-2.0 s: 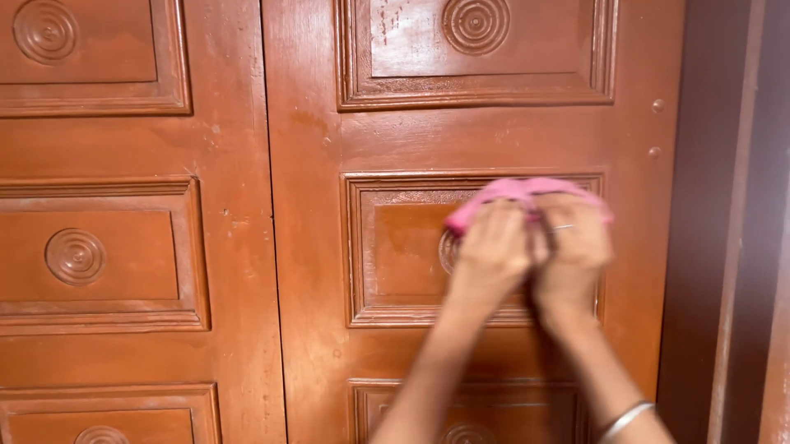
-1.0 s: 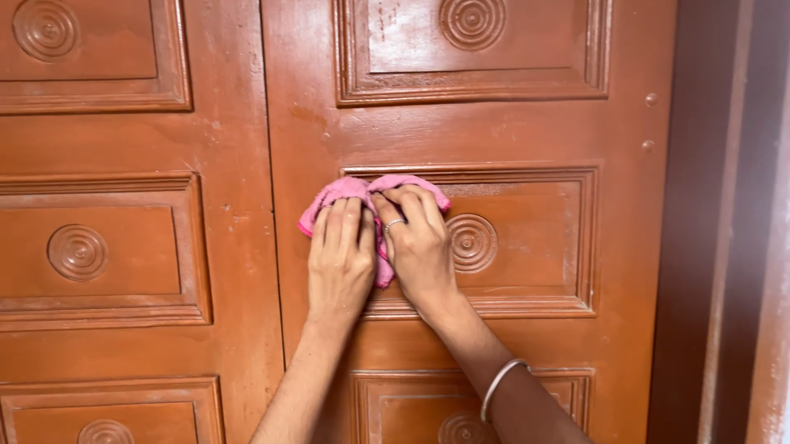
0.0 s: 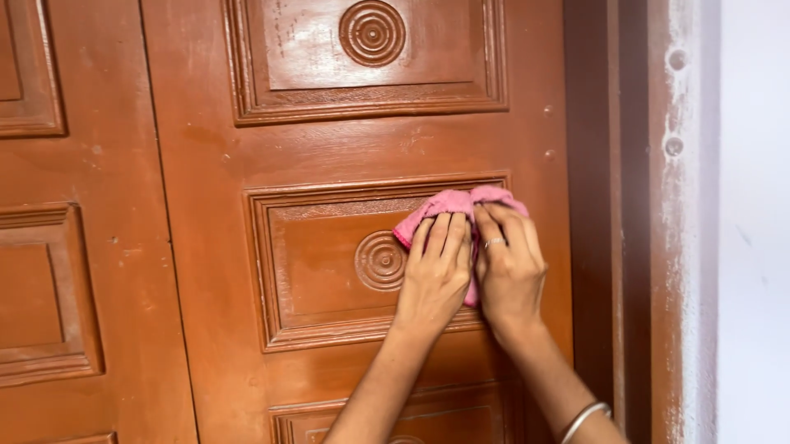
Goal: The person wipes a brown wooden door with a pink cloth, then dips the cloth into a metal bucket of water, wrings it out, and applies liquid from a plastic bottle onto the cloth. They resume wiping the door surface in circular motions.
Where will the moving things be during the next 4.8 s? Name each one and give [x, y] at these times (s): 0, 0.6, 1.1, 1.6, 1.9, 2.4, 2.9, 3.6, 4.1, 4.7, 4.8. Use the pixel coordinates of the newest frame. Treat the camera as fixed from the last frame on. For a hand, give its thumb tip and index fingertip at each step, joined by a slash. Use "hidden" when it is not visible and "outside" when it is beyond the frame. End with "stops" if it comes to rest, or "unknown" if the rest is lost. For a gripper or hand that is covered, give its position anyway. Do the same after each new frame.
pink cloth: [470, 216] [443, 209] [303, 197] [348, 185] [495, 164] [319, 190] [379, 150] [328, 143] [389, 106] [332, 114] [308, 117]
left hand: [463, 259]/[461, 224] [431, 246]/[427, 216] [311, 227]/[296, 191] [338, 216]/[340, 180] [491, 191]/[494, 179] [313, 217]/[307, 184] [378, 193]/[360, 148] [340, 198]/[317, 152] [384, 161]/[373, 106] [340, 162]/[326, 118] [319, 162]/[299, 117]
right hand: [485, 233]/[478, 210] [463, 226]/[464, 198] [314, 213]/[308, 179] [362, 195]/[359, 166] [498, 175]/[501, 154] [337, 217]/[325, 177] [387, 171]/[393, 132] [341, 181]/[337, 127] [393, 130]/[399, 96] [340, 134]/[344, 106] [317, 140]/[319, 107]

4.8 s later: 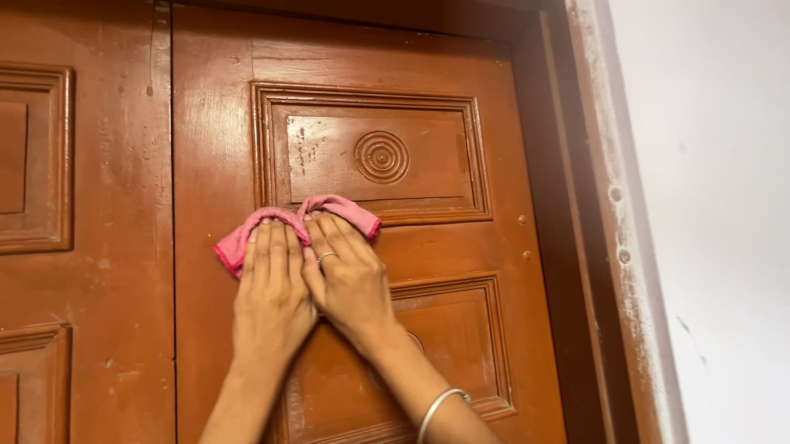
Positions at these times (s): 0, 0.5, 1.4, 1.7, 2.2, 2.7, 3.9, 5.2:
pink cloth: [300, 228] [443, 219] [289, 261] [320, 255] [484, 237] [494, 223] [374, 266] [375, 347]
left hand: [306, 267]/[289, 227] [428, 261]/[428, 219] [294, 310]/[283, 266] [329, 298]/[309, 261] [470, 276]/[467, 233] [475, 266]/[479, 225] [368, 322]/[358, 277] [363, 395]/[358, 352]
right hand: [310, 250]/[313, 221] [447, 237]/[455, 211] [302, 284]/[308, 249] [334, 281]/[334, 246] [486, 256]/[501, 226] [493, 244]/[511, 214] [382, 298]/[392, 256] [371, 388]/[386, 352]

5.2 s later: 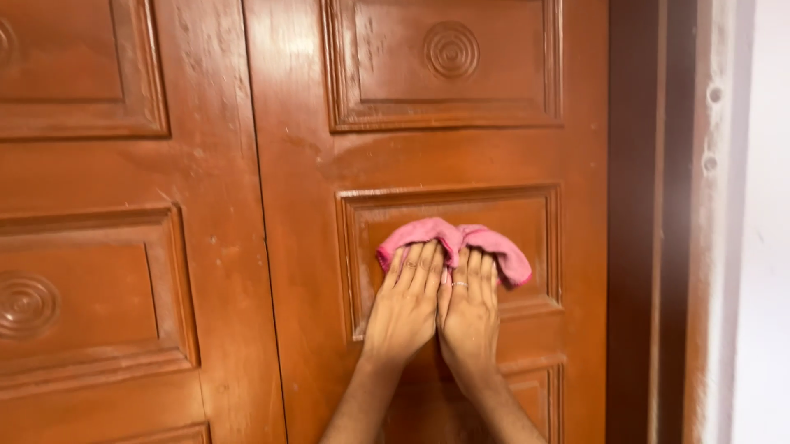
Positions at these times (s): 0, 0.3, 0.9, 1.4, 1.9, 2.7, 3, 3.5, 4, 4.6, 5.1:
pink cloth: [452, 247] [431, 266] [421, 255] [420, 268] [422, 253] [386, 282] [442, 220] [415, 261] [538, 210] stops
left hand: [439, 286]/[434, 250] [416, 292]/[409, 259] [422, 293]/[410, 264] [414, 296]/[407, 264] [415, 283]/[410, 253] [379, 317]/[363, 286] [440, 251]/[413, 222] [401, 288]/[396, 258] [527, 231]/[530, 214] [523, 214]/[529, 191] [529, 214]/[542, 177]
right hand: [447, 280]/[463, 252] [449, 273]/[459, 243] [432, 288]/[436, 247] [434, 297]/[437, 260] [439, 283]/[439, 242] [403, 316]/[403, 276] [449, 247]/[464, 206] [445, 280]/[435, 241] [562, 223]/[551, 198] [560, 219]/[551, 196] [562, 208]/[563, 175]

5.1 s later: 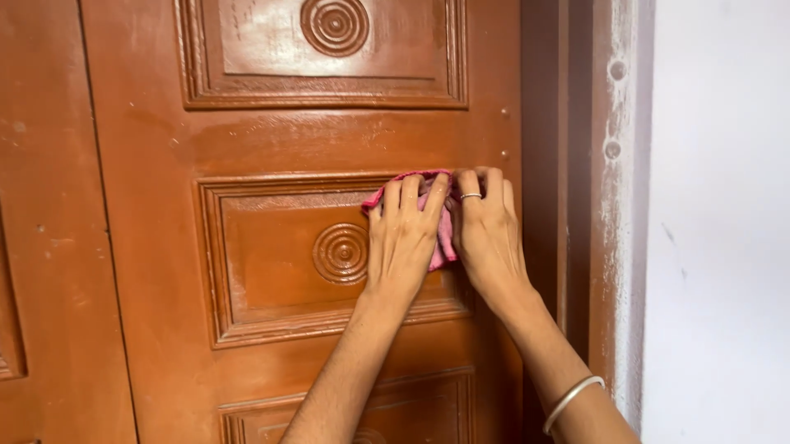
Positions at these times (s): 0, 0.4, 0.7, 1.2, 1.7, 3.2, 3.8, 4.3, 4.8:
pink cloth: [438, 210] [438, 254] [437, 291] [389, 316] [275, 335] [349, 313] [419, 305] [433, 301] [255, 318]
left hand: [429, 214]/[439, 174] [426, 259]/[438, 228] [421, 295]/[436, 266] [368, 331]/[377, 298] [248, 350]/[260, 312] [324, 342]/[333, 320] [399, 322]/[404, 305] [416, 321]/[423, 306] [241, 349]/[248, 322]
right hand: [461, 207]/[459, 172] [467, 258]/[459, 222] [457, 293]/[452, 264] [411, 306]/[411, 295] [305, 347]/[288, 312] [372, 323]/[366, 296] [442, 315]/[444, 298] [453, 315]/[452, 293] [284, 341]/[268, 316]

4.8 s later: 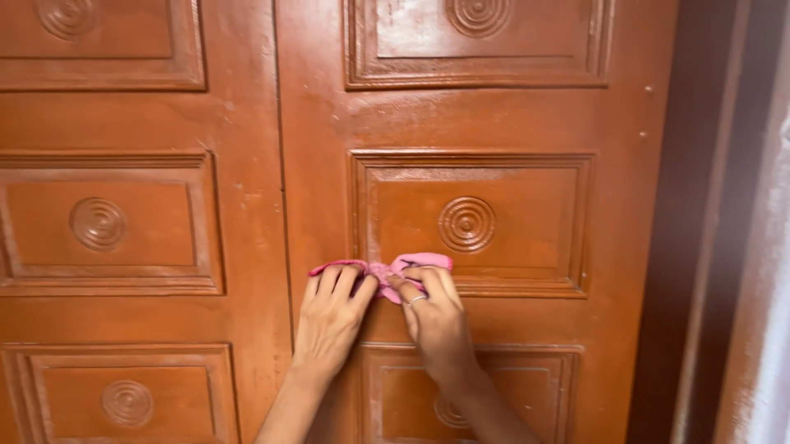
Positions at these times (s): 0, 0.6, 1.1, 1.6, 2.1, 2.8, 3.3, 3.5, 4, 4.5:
pink cloth: [383, 274] [385, 168] [371, 261] [405, 206] [404, 190] [462, 156] [447, 172] [339, 229] [321, 163] [295, 164]
left hand: [369, 298]/[376, 276] [361, 186]/[364, 165] [355, 284]/[361, 260] [403, 234]/[377, 185] [407, 210]/[371, 167] [457, 180]/[437, 134] [449, 206]/[428, 154] [352, 257]/[319, 219] [316, 196]/[293, 148] [276, 196]/[259, 149]
right hand: [406, 296]/[396, 273] [390, 183]/[383, 164] [386, 275]/[381, 255] [403, 240]/[422, 192] [414, 231]/[419, 177] [459, 185]/[485, 136] [449, 206]/[472, 160] [360, 258]/[359, 211] [318, 203]/[336, 159] [287, 194]/[316, 155]

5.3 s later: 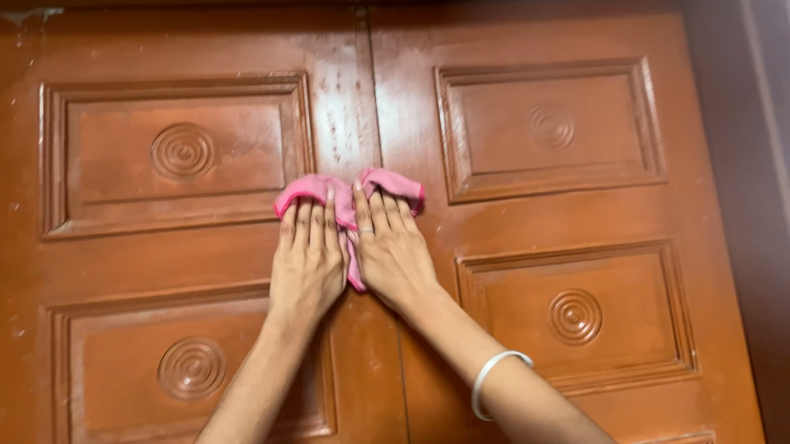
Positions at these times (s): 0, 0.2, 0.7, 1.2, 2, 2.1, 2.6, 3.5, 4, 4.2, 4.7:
pink cloth: [347, 207] [371, 202] [380, 173] [381, 140] [341, 122] [341, 84] [346, 63] [369, 206] [367, 267] [379, 253] [369, 297]
left hand: [344, 238]/[326, 201] [357, 230]/[341, 190] [364, 196]/[346, 156] [367, 161]/[353, 126] [339, 140]/[320, 103] [337, 106]/[312, 69] [341, 82]/[324, 43] [347, 242]/[338, 211] [349, 305]/[341, 267] [368, 283]/[353, 250] [350, 334]/[345, 292]
right hand: [352, 235]/[362, 190] [363, 229]/[392, 190] [371, 197]/[396, 160] [373, 167]/[394, 130] [353, 139]/[352, 98] [343, 106]/[348, 79] [351, 81]/[357, 44] [373, 247]/[355, 204] [367, 305]/[356, 257] [387, 285]/[395, 239] [381, 334]/[375, 287]

